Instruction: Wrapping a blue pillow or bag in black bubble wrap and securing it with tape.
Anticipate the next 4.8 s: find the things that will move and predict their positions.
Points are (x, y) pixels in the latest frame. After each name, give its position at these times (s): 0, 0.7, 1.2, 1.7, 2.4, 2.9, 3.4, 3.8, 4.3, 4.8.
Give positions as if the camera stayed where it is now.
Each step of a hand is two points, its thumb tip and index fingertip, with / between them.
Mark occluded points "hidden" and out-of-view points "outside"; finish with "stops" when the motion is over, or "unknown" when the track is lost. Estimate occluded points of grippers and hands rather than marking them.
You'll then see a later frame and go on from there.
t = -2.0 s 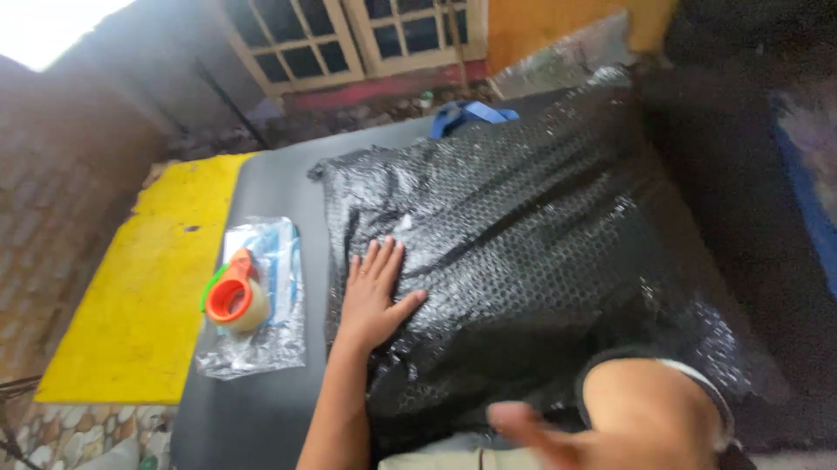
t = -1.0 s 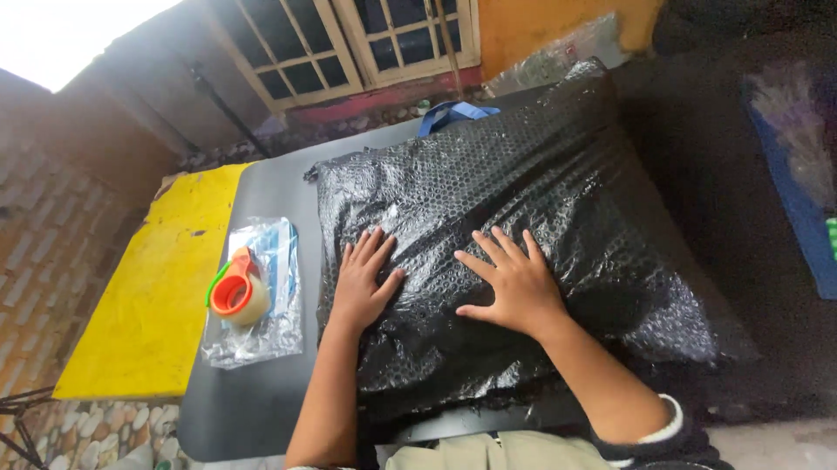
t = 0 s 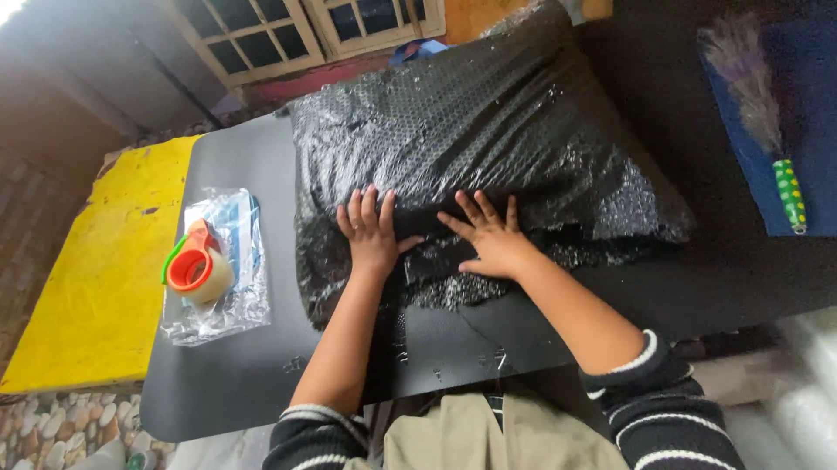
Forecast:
orange tape dispenser with roll: (197, 266) (197, 266) (197, 266) (195, 262) (404, 233) (457, 248) (451, 254) (451, 251) (451, 257) (453, 263)
left hand: (419, 241)/(391, 192) (402, 231)/(378, 182) (405, 229)/(379, 183) (226, 264)/(194, 263) (397, 262)/(384, 258) (464, 278)/(453, 277) (460, 283)/(449, 282) (458, 281)/(448, 279) (463, 286)/(449, 286) (464, 299)/(449, 293)
right hand: (463, 270)/(442, 216) (454, 258)/(442, 221) (458, 260)/(448, 227) (459, 260)/(447, 227) (475, 234)/(462, 204) (485, 221)/(477, 200) (475, 231)/(485, 214) (478, 224)/(486, 222) (490, 238)/(489, 237) (494, 257)/(495, 259)

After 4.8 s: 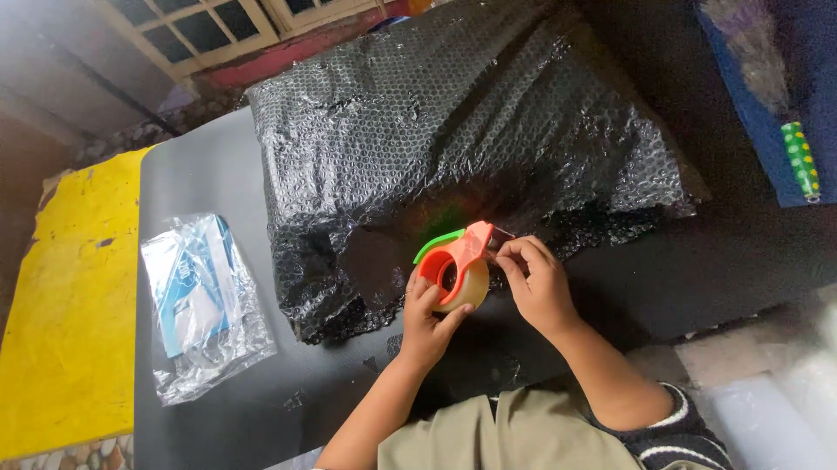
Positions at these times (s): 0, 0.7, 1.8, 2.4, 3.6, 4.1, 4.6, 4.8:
orange tape dispenser with roll: (455, 268) (459, 275) (457, 282) (453, 283) (462, 291) stops
left hand: (471, 302)/(454, 297) (464, 310)/(457, 300) (448, 317)/(448, 306) (447, 316)/(447, 302) (455, 321)/(451, 312) (460, 316)/(454, 308) (468, 320)/(457, 311) (467, 319)/(455, 313)
right hand: (500, 257)/(501, 259) (506, 262)/(506, 246) (501, 271)/(493, 271) (494, 266)/(484, 263) (514, 294)/(516, 285) (512, 287)/(511, 287) (519, 313)/(525, 314) (522, 307)/(526, 311)

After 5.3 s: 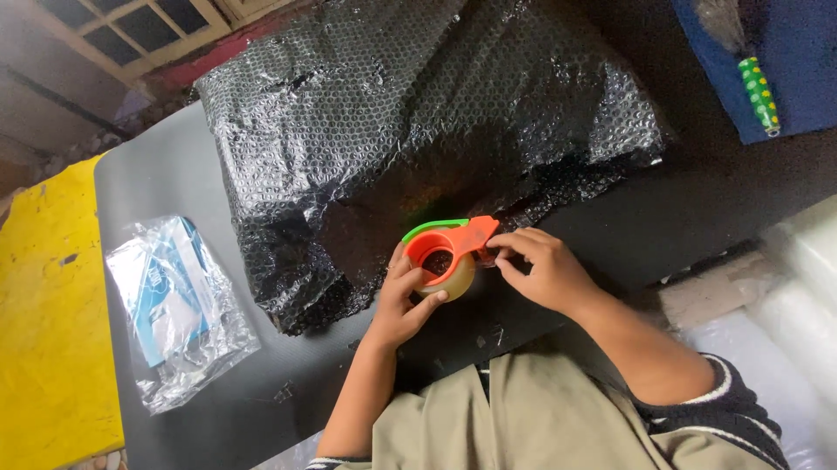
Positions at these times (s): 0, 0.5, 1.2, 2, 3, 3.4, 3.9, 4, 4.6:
orange tape dispenser with roll: (445, 257) (442, 256) (445, 257) (462, 272) (463, 269) (461, 267) (462, 266) (458, 263) (463, 269)
small crumpled tape scrap: hidden hidden hidden (524, 264) (633, 261) (671, 259) stops
left hand: (452, 288)/(441, 283) (447, 287)/(437, 280) (450, 288)/(441, 282) (439, 294)/(439, 288) (437, 295)/(436, 292) (459, 300)/(454, 289) (463, 306)/(453, 290) (457, 298)/(449, 283) (468, 309)/(449, 292)
right hand: (499, 261)/(493, 247) (495, 261)/(485, 250) (490, 255)/(492, 265) (534, 267)/(539, 268) (580, 233)/(584, 223) (501, 244)/(502, 241) (503, 235)/(498, 239) (504, 242)/(502, 245) (494, 271)/(510, 267)

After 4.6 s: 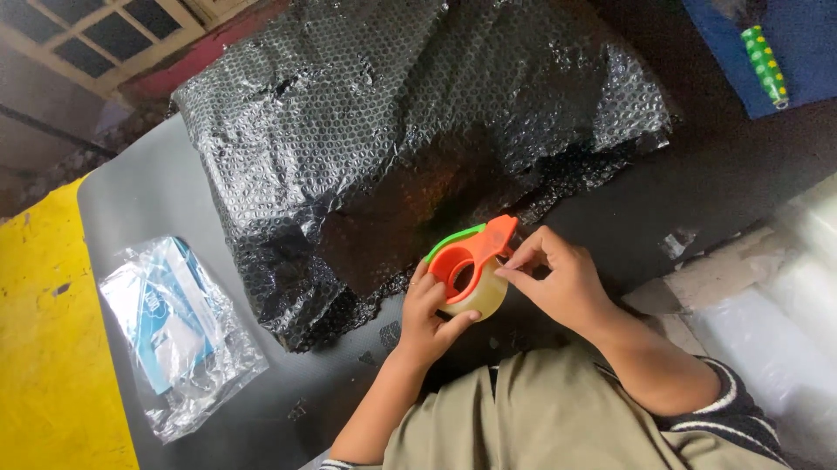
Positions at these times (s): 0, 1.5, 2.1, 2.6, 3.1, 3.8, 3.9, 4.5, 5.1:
orange tape dispenser with roll: (471, 270) (498, 288) (495, 294) (493, 295) (490, 296) (491, 286) (493, 289) (489, 287) (483, 281)
clear tape strip: hidden (565, 266) (554, 309) (565, 255) (564, 262) (747, 222) (776, 222) (755, 228) (770, 236)
left hand: (479, 311)/(458, 294) (480, 324)/(472, 314) (493, 350)/(461, 315) (483, 342)/(450, 320) (472, 333)/(464, 316) (470, 321)/(464, 316) (472, 322)/(466, 316) (463, 319)/(463, 305) (479, 321)/(472, 284)
right hand: (504, 271)/(521, 267) (570, 264)/(576, 261) (581, 309)/(596, 314) (572, 236)/(593, 241) (542, 251)/(546, 246) (747, 218)/(761, 224) (777, 214)/(797, 224) (801, 220)/(817, 229) (531, 258)/(542, 243)

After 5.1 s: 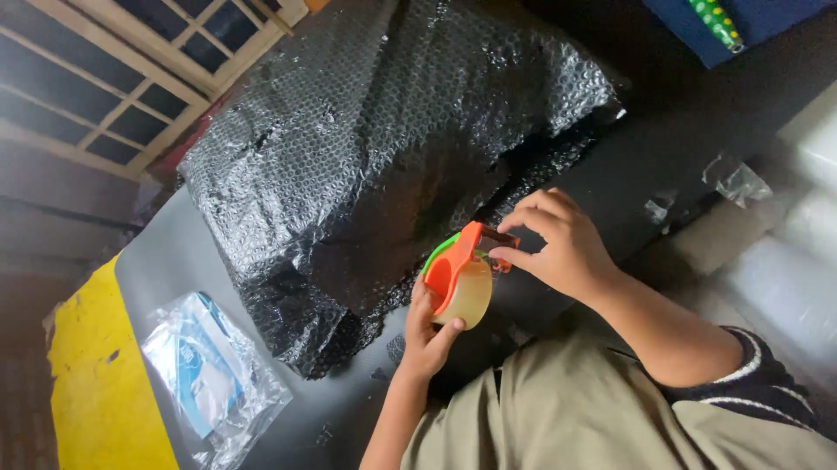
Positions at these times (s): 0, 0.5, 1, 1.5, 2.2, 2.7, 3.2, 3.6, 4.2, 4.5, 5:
orange tape dispenser with roll: (460, 278) (462, 282) (463, 282) (463, 290) (474, 290) (465, 290) (473, 290) (471, 289) (437, 274) stops
clear tape strip: hidden hidden hidden (511, 291) (522, 264) (614, 209) (694, 203) (705, 206) stops
left hand: (466, 318)/(456, 284) (477, 326)/(455, 308) (482, 328)/(458, 303) (477, 341)/(440, 320) (479, 334)/(461, 310) (468, 329)/(456, 309) (471, 334)/(458, 314) (471, 330)/(452, 301) (459, 308)/(439, 292) (468, 308)/(441, 290) (469, 311)/(438, 294)
right hand: (500, 247)/(505, 231) (502, 260)/(508, 263) (501, 293)/(522, 287) (531, 274)/(573, 273) (504, 240)/(530, 242) (627, 188)/(649, 204) (687, 194)/(716, 226) (694, 206)/(740, 230) (474, 250)/(487, 229) (482, 248)/(486, 251) (480, 272)/(503, 270)

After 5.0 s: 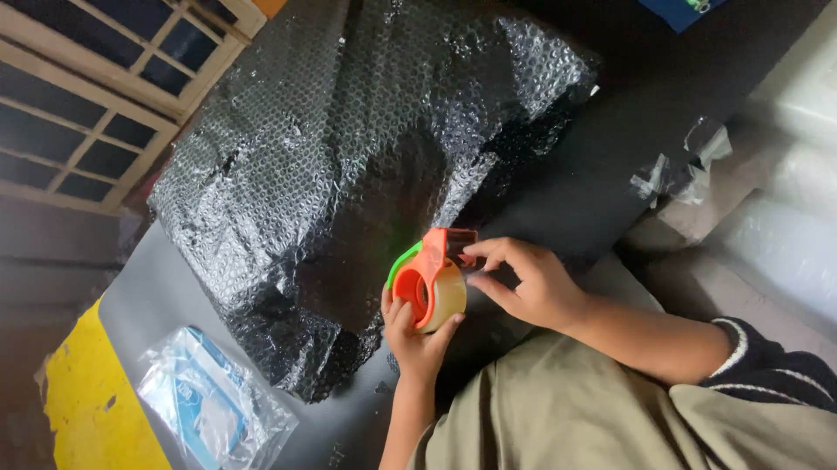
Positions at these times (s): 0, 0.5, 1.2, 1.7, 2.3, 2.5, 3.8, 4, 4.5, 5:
orange tape dispenser with roll: (430, 281) (450, 291) (448, 290) (426, 283) (431, 278) (436, 278) (442, 287) (441, 292) stops
clear tape strip: hidden (491, 281) (496, 234) (479, 244) (644, 207) (631, 208) (632, 219) (632, 219) (632, 219) hidden
clear tape strip: hidden hidden hidden hidden hidden hidden hidden hidden (470, 284) (494, 257)
left hand: (463, 315)/(430, 302) (488, 335)/(443, 311) (462, 330)/(437, 322) (431, 321)/(420, 300) (435, 313)/(429, 296) (441, 313)/(434, 310) (465, 331)/(438, 296) (460, 330)/(438, 302) (471, 336)/(441, 313) (463, 338)/(429, 323)
right hand: (467, 277)/(490, 273) (494, 272)/(517, 272) (486, 217)/(513, 204) (474, 229)/(501, 230) (647, 211)/(678, 235) (637, 211)/(665, 238) (462, 262)/(469, 273) (464, 268)/(467, 280) (471, 284)/(492, 284) (511, 242)/(539, 238)

